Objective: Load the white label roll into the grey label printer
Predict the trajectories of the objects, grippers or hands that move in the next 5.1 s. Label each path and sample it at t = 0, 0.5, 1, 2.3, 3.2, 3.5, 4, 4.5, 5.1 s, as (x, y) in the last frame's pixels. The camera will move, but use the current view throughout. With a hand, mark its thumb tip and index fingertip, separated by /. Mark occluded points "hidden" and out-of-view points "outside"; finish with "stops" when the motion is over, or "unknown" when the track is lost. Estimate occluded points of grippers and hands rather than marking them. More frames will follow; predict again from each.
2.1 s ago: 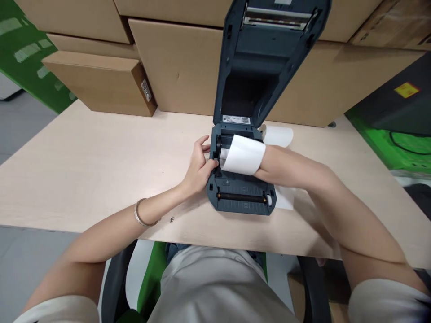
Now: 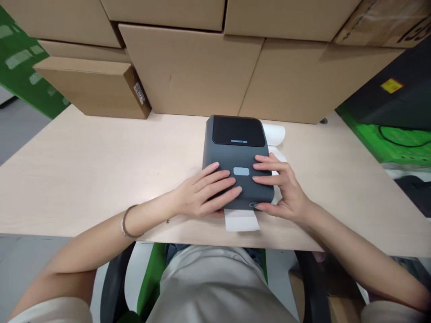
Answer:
grey label printer with hinged lid: (238, 161) (238, 162) (240, 160) (234, 124) stops
large wide white label roll: (273, 135) (273, 135) (273, 135) (273, 135) (268, 134) (282, 127) (233, 144) (230, 150) (231, 151)
left hand: (225, 216)/(239, 202) (228, 217)/(237, 197) (218, 224)/(236, 188) (209, 157)/(213, 134) (208, 157)/(213, 134) (209, 157)/(213, 134) (209, 158)/(214, 134) (209, 157)/(213, 133) (213, 151)/(213, 135)
right hand: (253, 204)/(252, 181) (250, 205)/(248, 173) (248, 211)/(250, 179) unknown

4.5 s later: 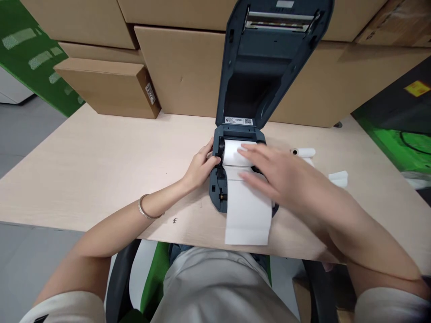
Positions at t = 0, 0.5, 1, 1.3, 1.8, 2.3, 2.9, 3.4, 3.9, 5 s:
grey label printer with hinged lid: (244, 127) (244, 127) (242, 127) (252, 158) (245, 165) (245, 165) (246, 165) (251, 154) (243, 128) (243, 127)
large wide white label roll: (240, 153) (240, 153) (240, 153) (240, 153) (240, 153) (240, 153) (240, 153) (240, 153) (240, 153) (279, 131)
left hand: (218, 159)/(223, 134) (222, 153)/(222, 136) (201, 141)/(220, 137) unknown
right hand: (240, 176)/(231, 154) (232, 216)/(225, 182) (295, 39)/(284, 17) (300, 135)/(275, 135) (262, 194)/(273, 149) (268, 194)/(266, 158) (258, 201)/(252, 179) (283, 171)/(281, 146) (301, 1)/outside (277, 143)/(277, 127)

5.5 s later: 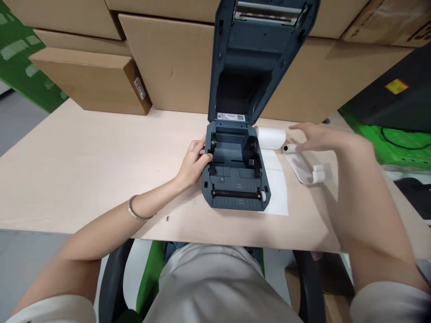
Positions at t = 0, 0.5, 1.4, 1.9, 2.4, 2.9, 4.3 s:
grey label printer with hinged lid: (235, 124) (235, 124) (235, 124) (235, 124) (235, 124) hidden (237, 161)
small narrow white paper roll: (293, 148) (330, 127) (224, 156) (227, 157) stops
left hand: (208, 155)/(213, 137) (207, 155)/(212, 136) (209, 156)/(212, 135) (214, 155)/(213, 135) (225, 215)/(233, 211) (221, 222)/(231, 246) (235, 208)/(248, 186)

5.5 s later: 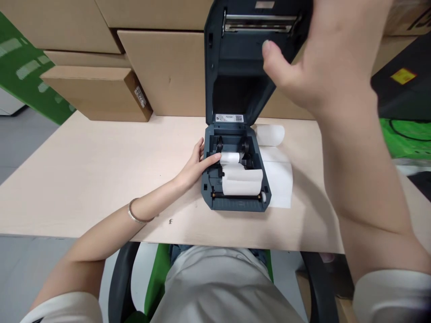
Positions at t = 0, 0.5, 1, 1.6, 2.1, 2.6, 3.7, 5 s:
small narrow white paper roll: (230, 158) (229, 155) (261, 132) (297, 147) stops
large wide white label roll: (269, 135) (269, 135) (269, 135) (269, 135) (270, 134) (297, 128) (226, 152) (232, 150)
left hand: (219, 154)/(208, 134) (213, 160)/(216, 137) (210, 160)/(217, 134) (210, 159)/(217, 134) (209, 159)/(215, 134) (211, 158)/(216, 134) (210, 158)/(215, 134) (186, 139)/(207, 136)
right hand: (250, 48)/outside (227, 146)/(230, 146) (259, 142)/(259, 132) (289, 153)/(294, 147) (273, 142)/(271, 117) (299, 144)/(295, 118) (229, 171)/(230, 149) (357, 12)/(265, 56)

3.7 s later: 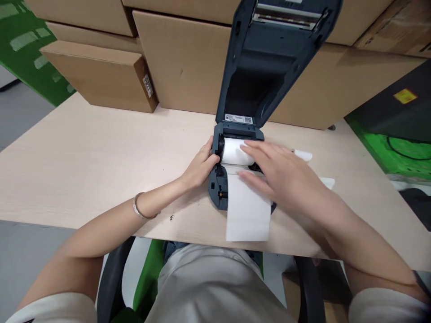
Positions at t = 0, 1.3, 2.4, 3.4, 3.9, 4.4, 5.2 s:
grey label printer with hinged lid: (243, 126) (245, 130) (246, 163) (246, 164) (251, 157) (247, 142) (243, 125)
large wide white label roll: (238, 152) (240, 151) (240, 151) (240, 151) (240, 151) (240, 151) (244, 141)
left hand: (218, 157)/(224, 133) (196, 135)/(214, 134) (232, 165)/(217, 123) (213, 148)/(208, 133) (207, 142)/(205, 133) (219, 160)/(207, 131) (217, 158)/(211, 129)
right hand: (238, 171)/(239, 149) (399, 21)/(289, 57) (262, 176)/(254, 157) (256, 204)/(251, 177) (269, 192)/(260, 191) unknown

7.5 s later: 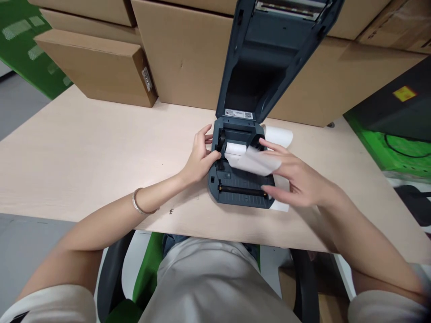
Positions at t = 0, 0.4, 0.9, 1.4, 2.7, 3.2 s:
grey label printer with hinged lid: (243, 121) (243, 121) (243, 121) hidden (244, 157) (248, 155)
left hand: (217, 155)/(211, 126) (221, 154)/(212, 126) (228, 220)/(247, 205) (227, 208)/(237, 218) (235, 229)/(261, 189) (193, 153)/(198, 114)
right hand: (259, 181)/(241, 173) (254, 198)/(238, 192) (319, 126)/(300, 117) unknown

